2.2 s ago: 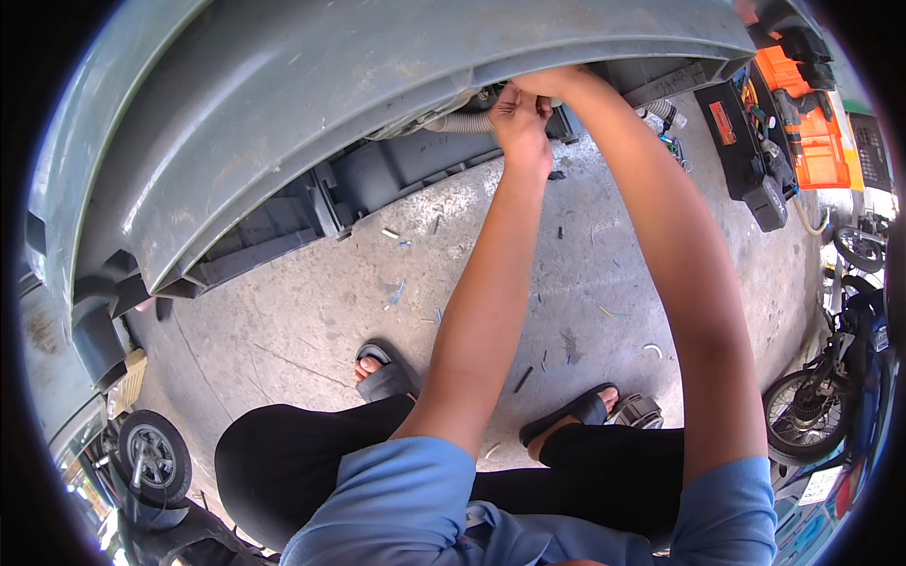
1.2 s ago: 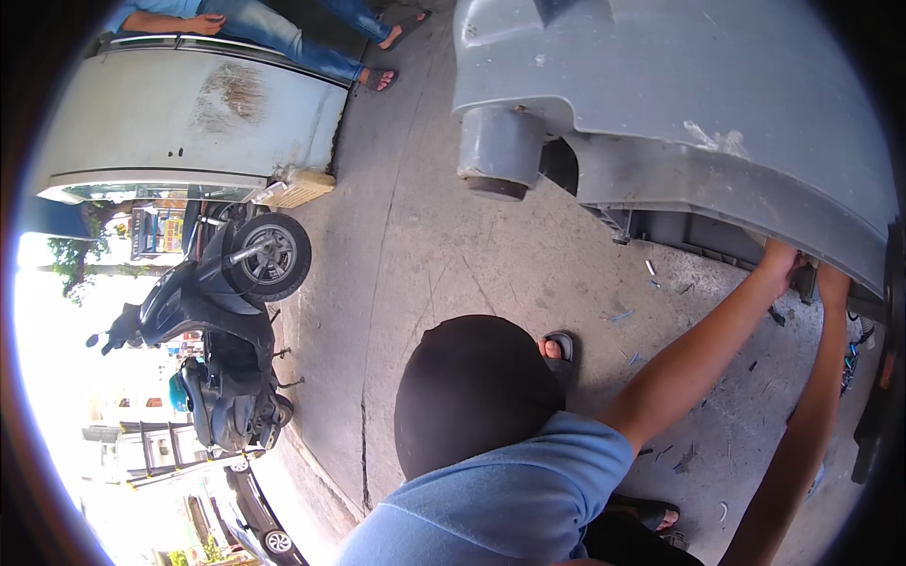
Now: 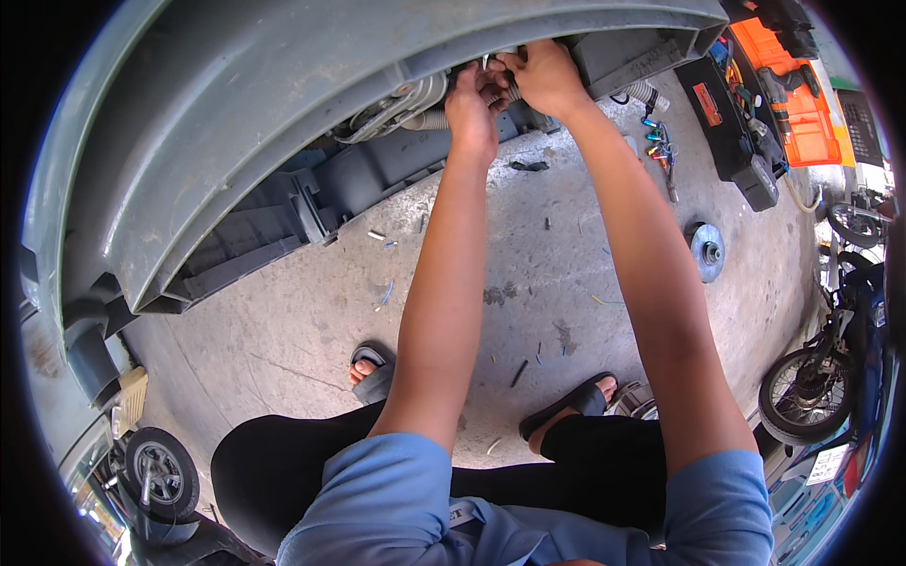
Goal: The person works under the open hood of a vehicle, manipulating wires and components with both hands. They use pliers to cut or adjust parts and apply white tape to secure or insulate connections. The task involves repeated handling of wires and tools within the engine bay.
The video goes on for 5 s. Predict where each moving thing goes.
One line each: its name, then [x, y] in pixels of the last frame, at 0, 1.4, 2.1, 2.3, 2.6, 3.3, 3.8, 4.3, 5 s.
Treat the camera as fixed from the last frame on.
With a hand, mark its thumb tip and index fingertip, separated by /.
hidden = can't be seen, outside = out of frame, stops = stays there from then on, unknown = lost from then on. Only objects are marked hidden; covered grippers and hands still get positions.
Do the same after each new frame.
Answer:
white tape roll: [488, 62] hidden [528, 51] [523, 63] [522, 68] [518, 63] [513, 57] [508, 52] hidden
red and black wires with taped end: [484, 74] [514, 70] [496, 55] [488, 58] [493, 58] hidden hidden hidden hidden
left hand: [470, 64]/[494, 68] [498, 59]/[510, 65] [485, 56]/[501, 70] [481, 58]/[496, 72] [484, 61]/[500, 75] [496, 42]/[500, 52] [487, 45]/[496, 54] [486, 39]/[504, 55] [504, 50]/[511, 51]
right hand: [509, 55]/[503, 35] [525, 59]/[514, 36] [497, 47]/[504, 53] [504, 58]/[508, 51] [508, 56]/[501, 52] [505, 61]/[511, 45] [503, 47]/[505, 50] [514, 58]/[503, 56] [515, 55]/[517, 54]

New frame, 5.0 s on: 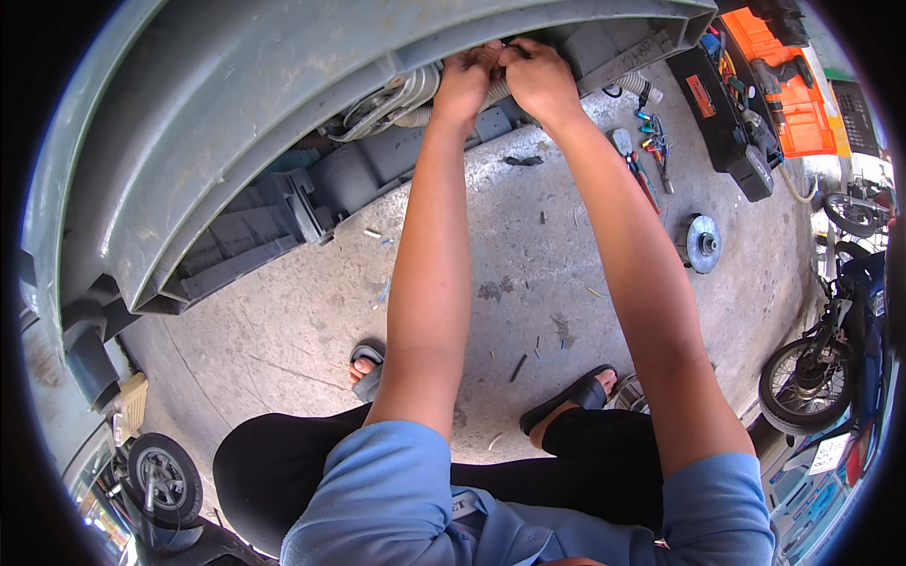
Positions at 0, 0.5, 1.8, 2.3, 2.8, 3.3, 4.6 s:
yellow wire: hidden hidden [448, 23] [448, 23] [455, 12] [494, 40] [528, 6]
red and black wires with taped end: hidden hidden [476, 43] [485, 32] [453, 53] stops
left hand: [495, 45]/[502, 46] [466, 49]/[471, 49] [467, 43]/[495, 41] [483, 39]/[495, 39] [437, 108]/[468, 108] [499, 50]/[497, 45] [500, 4]/outside
right hand: [506, 50]/[509, 49] [456, 133]/[459, 125] [580, 211]/[580, 195] [554, 189]/[554, 180] [429, 34]/[429, 33] [494, 43]/[486, 45] [620, 172]/[644, 167]

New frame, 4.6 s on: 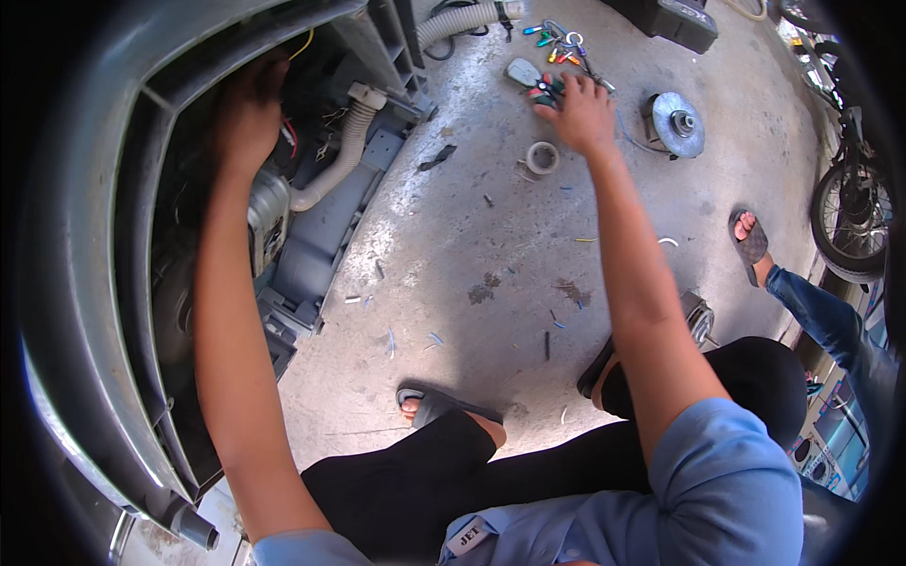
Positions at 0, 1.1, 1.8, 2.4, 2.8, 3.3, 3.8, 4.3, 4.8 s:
green and red wire stripper pliers: [545, 88] [305, 171] [324, 164] [358, 192] [424, 195] [414, 226] stops
yellow wire: [303, 45] [301, 74] [301, 74] [302, 77] [323, 88] [307, 112] [311, 108] [314, 99] [308, 101]
left hand: [278, 70]/[275, 61] [274, 89]/[273, 85] [284, 88]/[281, 87] [283, 94]/[281, 91] [300, 96]/[296, 95] [303, 113]/[303, 110] [303, 108]/[302, 105] [296, 99]/[293, 96] [293, 99]/[291, 96]
right hand: [537, 103]/[560, 80] [330, 119]/[295, 146] [322, 129]/[312, 153] [361, 174]/[341, 186] [422, 220]/[448, 192] [321, 130]/[342, 123] [449, 162]/[440, 189] [484, 143]/[485, 137] [431, 209]/[448, 188]

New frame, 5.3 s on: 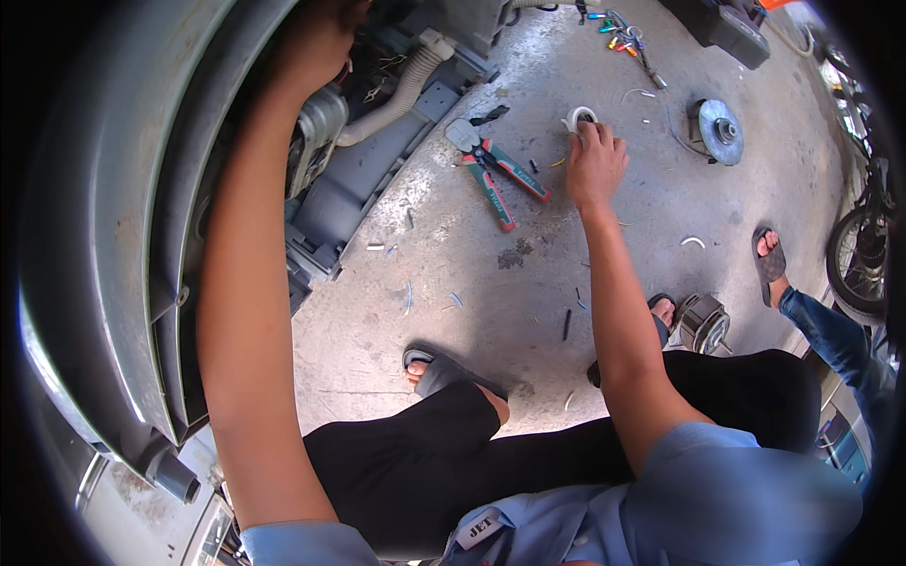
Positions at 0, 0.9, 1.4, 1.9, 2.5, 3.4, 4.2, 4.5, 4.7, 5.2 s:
white tape roll: [583, 120] [394, 56] [376, 46] [369, 40] [378, 19] hidden [378, 32] [379, 27] [372, 27] [408, 36]
left hand: [356, 11]/[355, 7] [366, 20]/[366, 23] [364, 18]/[366, 25] [359, 11]/[362, 18] [350, 9]/[351, 12] [358, 16]/[354, 21] [362, 24]/[364, 26] [365, 33]/[363, 34] [355, 29]/[355, 8] [349, 22]/[350, 5]
right hand: [570, 140]/[578, 130] [393, 21]/[385, 28] [376, 12]/[374, 11] outside/[381, 6] [381, 25]/[378, 17] [373, 18]/[376, 21] [397, 16]/[375, 20] outside/[375, 6] outside [409, 6]/[399, 28]

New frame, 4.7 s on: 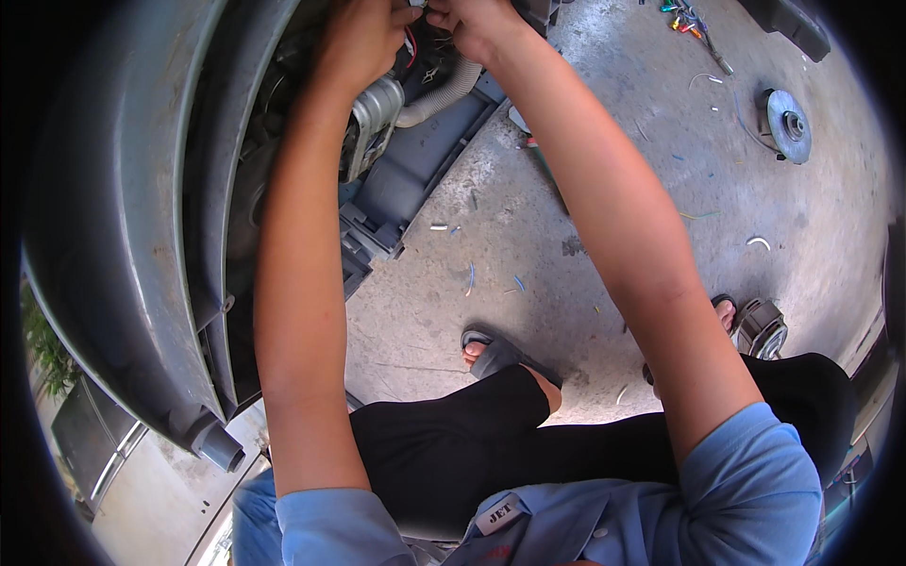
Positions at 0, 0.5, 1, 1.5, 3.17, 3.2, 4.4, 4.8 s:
white tape roll: [419, 4] [460, 11] [434, 8] hidden [437, 53] [444, 48] hidden hidden
left hand: [404, 7]/outside [395, 1]/outside outside outside/[402, 2] [467, 81]/[481, 80] [458, 76]/[477, 70] [422, 28]/[438, 11] [422, 13]/outside
right hand: outside outside/[450, 4] [439, 13]/[431, 7] outside [436, 24]/[440, 25] [438, 22]/[443, 22] [472, 15]/outside [455, 22]/[447, 4]

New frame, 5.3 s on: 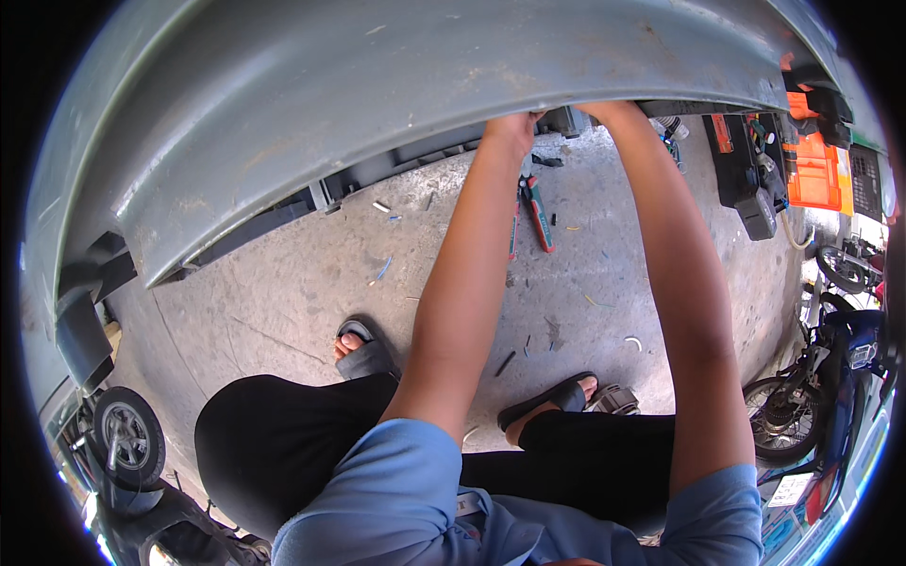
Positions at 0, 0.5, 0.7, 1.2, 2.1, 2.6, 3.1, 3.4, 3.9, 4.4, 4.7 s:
white tape roll: hidden hidden hidden hidden hidden [518, 64] [532, 64] [547, 50] [546, 59] [500, 56] [517, 43]
left hand: [508, 58]/[524, 60] [520, 64]/[513, 58] [513, 65]/[506, 60] [520, 62]/[512, 61] [527, 40]/[527, 38] [519, 18]/[537, 9] [525, 30]/[524, 25] [551, 27]/[548, 20] [553, 29]/[545, 23] [536, 19]/[541, 16] [500, 20]/[514, 18]
right hand: [545, 53]/[544, 38] [542, 61]/[538, 45] [540, 68]/[536, 52] [563, 47]/[558, 30] [546, 62]/[541, 51] [549, 59]/[542, 53] [553, 61]/[540, 52] [564, 61]/[554, 55] [556, 63]/[522, 58] [492, 56]/[475, 53] [498, 49]/[499, 40]

